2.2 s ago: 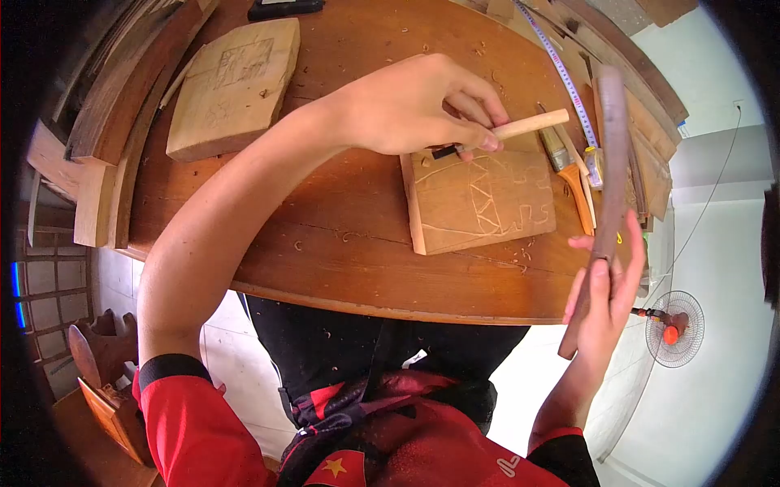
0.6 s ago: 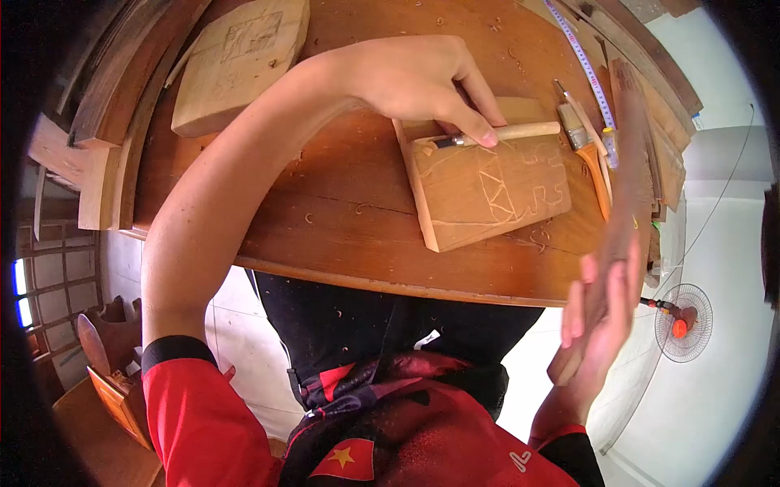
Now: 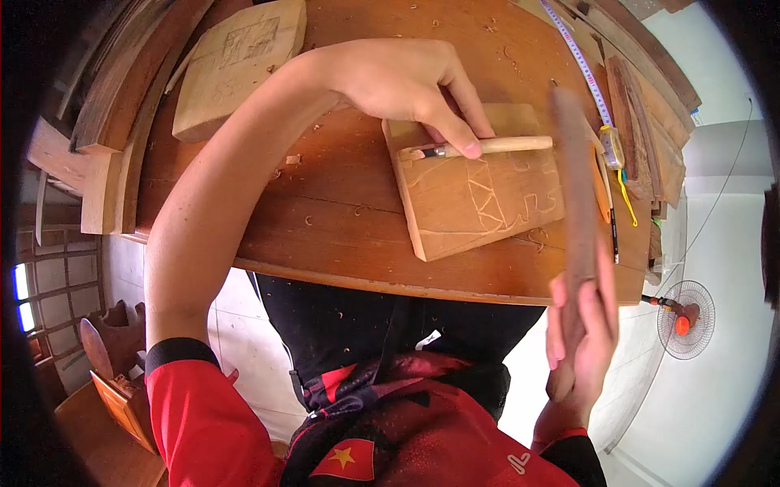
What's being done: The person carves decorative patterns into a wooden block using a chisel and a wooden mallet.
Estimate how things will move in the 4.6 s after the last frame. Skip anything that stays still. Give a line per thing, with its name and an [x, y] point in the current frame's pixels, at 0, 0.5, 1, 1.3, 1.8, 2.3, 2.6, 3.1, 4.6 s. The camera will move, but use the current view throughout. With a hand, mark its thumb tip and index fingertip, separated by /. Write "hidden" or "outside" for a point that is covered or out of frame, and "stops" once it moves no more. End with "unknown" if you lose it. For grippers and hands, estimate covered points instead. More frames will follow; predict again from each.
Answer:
small chisel with pale wooden handle: [487, 146] [482, 152] [467, 163] [460, 141] [506, 104] [502, 104] [501, 110] [500, 116] [489, 116]
long dark wooden stick mallet: [581, 240] [583, 242] [604, 234] [598, 179] [610, 167] [605, 191] [598, 188] [588, 197] [600, 190]
wooden block carved with zigzag pattern: [475, 179] [469, 182] [468, 182] [468, 182] [493, 153] [485, 154] stops
left hand: [474, 156]/[472, 139] [463, 166]/[465, 146] [456, 168]/[459, 149] [451, 154]/[453, 136] [501, 118]/[498, 102] [497, 116]/[494, 97] [496, 118]/[489, 102] [496, 127]/[490, 106] [489, 125]/[483, 108]
right hand: [591, 277]/[593, 234] [593, 282]/[594, 238] [596, 282]/[610, 231] [523, 253]/[613, 180] [554, 203]/[627, 144] [585, 233]/[615, 178] [591, 229]/[610, 172] [596, 230]/[610, 176] [610, 209]/[608, 169]

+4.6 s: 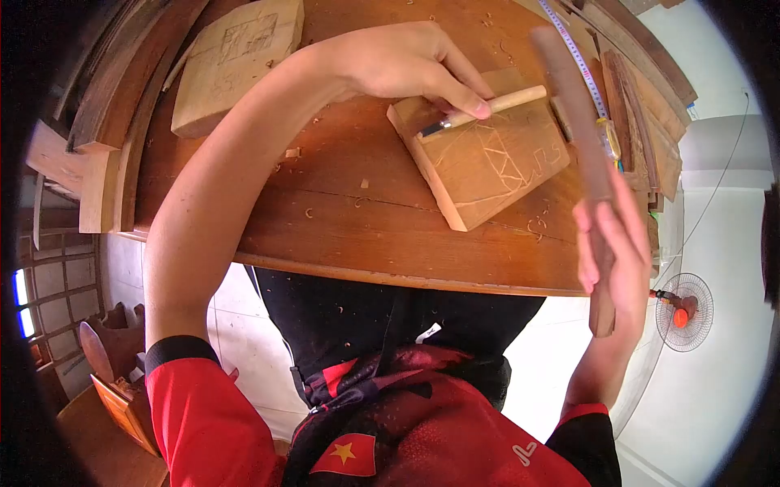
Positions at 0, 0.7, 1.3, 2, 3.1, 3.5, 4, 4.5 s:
small chisel with pale wooden handle: [485, 108] [491, 111] [490, 112] [488, 114] [493, 91] [515, 87] [520, 81] [520, 88]
long dark wooden stick mallet: [596, 180] [631, 186] [620, 177] [614, 180] [582, 216] [583, 213] [584, 190] [590, 171]
left hand: [486, 117]/[480, 101] [499, 119]/[488, 104] [492, 120]/[488, 104] [495, 120]/[488, 104] [486, 106]/[487, 85] [505, 109]/[503, 91] [514, 89]/[512, 74] [511, 101]/[513, 82]
right hand: [607, 198]/[604, 160] [634, 215]/[639, 168] [622, 208]/[628, 168] [613, 215]/[623, 172] [574, 232]/[589, 174] [576, 237]/[582, 178] [583, 219]/[589, 167] [597, 211]/[598, 169]

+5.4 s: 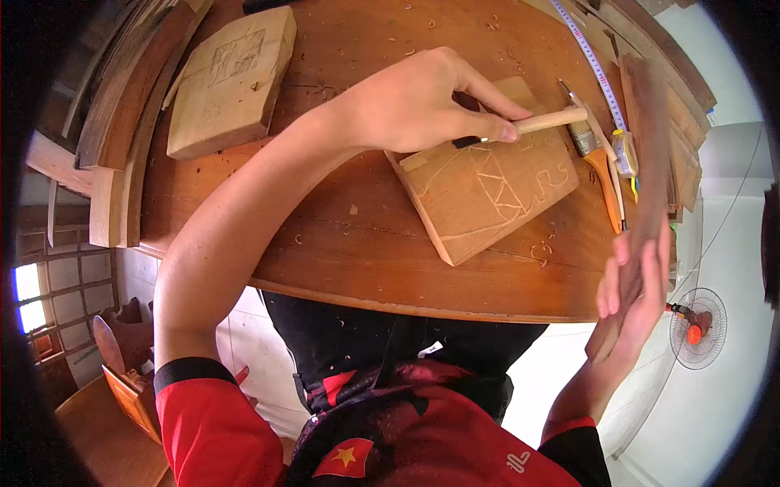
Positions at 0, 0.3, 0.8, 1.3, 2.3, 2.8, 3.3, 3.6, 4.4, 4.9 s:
small chisel with pale wooden handle: [520, 127] [518, 127] [515, 131] [508, 134] [510, 122] [523, 112] [515, 114] [511, 118] [499, 126] [483, 134]
long dark wooden stick mallet: [650, 213] [650, 217] [641, 216] [660, 231] [610, 222] [651, 216] [635, 214] [645, 216] [649, 217] [642, 218]
left hand: [512, 140]/[514, 117] [508, 142]/[508, 119] [501, 142]/[507, 122] [496, 146]/[505, 125] [500, 133]/[515, 113] [514, 123]/[516, 105] [513, 121]/[515, 103] [506, 126]/[509, 108] [493, 135]/[502, 114] [483, 145]/[489, 115]
right hand: [654, 242]/[655, 202] [642, 242]/[642, 205] [635, 245]/[633, 202] [664, 251]/[666, 207] [615, 257]/[620, 209] [651, 257]/[657, 208] [638, 260]/[645, 210] [654, 245]/[649, 203] [656, 237]/[647, 191] [651, 246]/[651, 201]

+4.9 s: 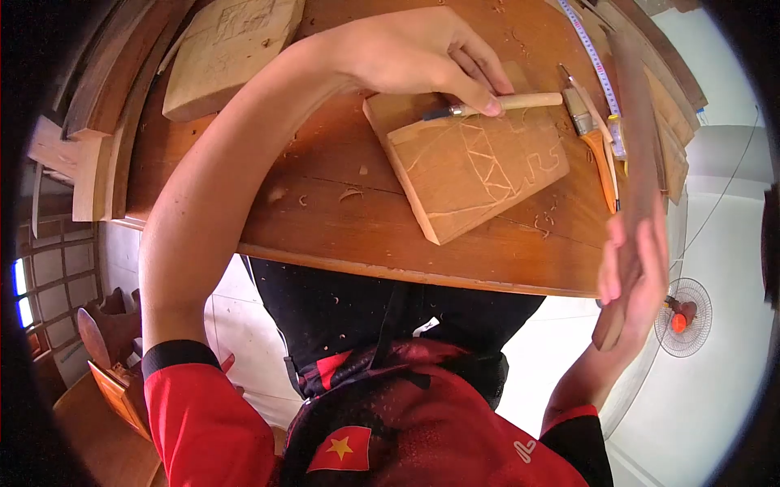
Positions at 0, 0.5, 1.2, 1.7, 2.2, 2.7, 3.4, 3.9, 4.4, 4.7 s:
small chisel with pale wooden handle: [494, 105] [506, 93] [493, 100] [497, 100] [485, 106] [477, 112] [456, 127] [465, 101] [369, 159] [370, 163]
long dark wooden stick mallet: [639, 195] [643, 189] [664, 193] [613, 168] [612, 166] [610, 167] [582, 176] [614, 138] [582, 103] [574, 118]
wooden block carved with zigzag pattern: [468, 153] [468, 153] [468, 153] [468, 153] [455, 170] [452, 174] [446, 180] [461, 178] stops
left hand: [495, 113]/[497, 89] [519, 94]/[523, 87] [514, 105]/[515, 93] [497, 118]/[500, 101] [493, 125]/[488, 119] [494, 133]/[489, 118] [474, 140]/[468, 128] [487, 125]/[483, 111] [375, 181]/[392, 146] [391, 189]/[376, 161]
right hand: [648, 219]/[645, 181] [648, 219]/[649, 177] [669, 199]/[664, 161] [634, 203]/[632, 165] [631, 198]/[623, 156] [626, 206]/[617, 166] [621, 207]/[611, 163] [619, 166]/[620, 112] [582, 127]/[584, 75] [570, 144]/[578, 86]

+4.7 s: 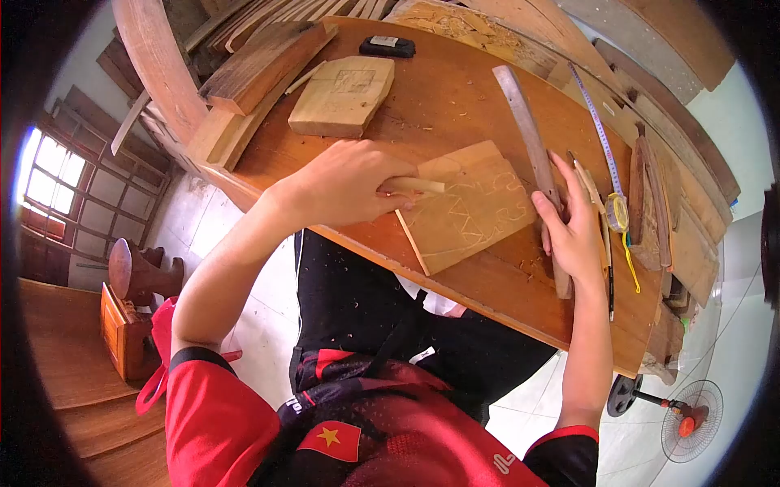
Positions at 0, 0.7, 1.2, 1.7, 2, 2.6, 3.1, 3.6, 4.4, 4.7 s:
small chisel with pale wooden handle: [402, 185] [409, 158] [446, 151] [462, 154] [465, 155] [472, 160] [470, 171] [465, 174] [461, 181] [454, 184]
long dark wooden stick mallet: [544, 178] [544, 182] [544, 181] [542, 178] [551, 177] [592, 186] [571, 196] [556, 215] [557, 227] [576, 221]
wooden block carved with zigzag pattern: [461, 206] [461, 206] [461, 206] [461, 206] [461, 206] [461, 206] [452, 216] stops
left hand: [409, 200]/[407, 187] [404, 176]/[408, 174] [450, 157]/[457, 132] [471, 165]/[473, 137] [470, 171]/[472, 151] [469, 175]/[475, 153] [467, 180]/[469, 162] [466, 185]/[465, 168] [461, 192]/[460, 176] [459, 193]/[460, 177]
right hand: [536, 194]/[552, 157] [533, 199]/[550, 160] [532, 196]/[549, 160] [534, 196]/[550, 160] [546, 195]/[557, 158] [593, 211]/[595, 185] [568, 221]/[581, 196] [567, 229]/[581, 201] [560, 242]/[564, 215] [575, 243]/[579, 215]

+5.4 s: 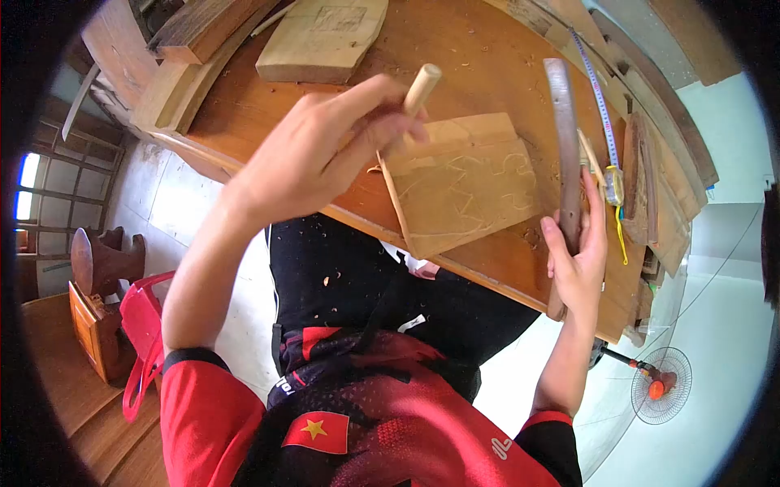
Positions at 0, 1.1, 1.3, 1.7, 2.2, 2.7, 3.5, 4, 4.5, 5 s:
small chisel with pale wooden handle: [407, 112] [478, 115] [506, 107] [509, 119] [502, 120] [500, 124] [493, 131] [488, 137] [482, 139] [478, 136]
long dark wooden stick mallet: [570, 186] [546, 167] [568, 166] [604, 187] [578, 215] [563, 215] [577, 218] [570, 227] stops
wooden block carved with zigzag pattern: [459, 183] [467, 172] [477, 156] stops
left hand: [395, 116]/[406, 116] [478, 122]/[493, 102] [506, 113]/[518, 103] [504, 126]/[523, 118] [499, 130]/[513, 117] [494, 130]/[507, 120] [493, 140]/[503, 131] [487, 146]/[502, 133] [479, 149]/[498, 134] [479, 144]/[498, 133]
right hand: [548, 217]/[581, 174] [488, 218]/[563, 149] [520, 202]/[586, 147] [582, 219]/[619, 185] [599, 244]/[610, 217] [587, 246]/[584, 216] [595, 243]/[595, 214] [577, 256]/[584, 221] [578, 253]/[587, 218] [583, 256]/[589, 226]

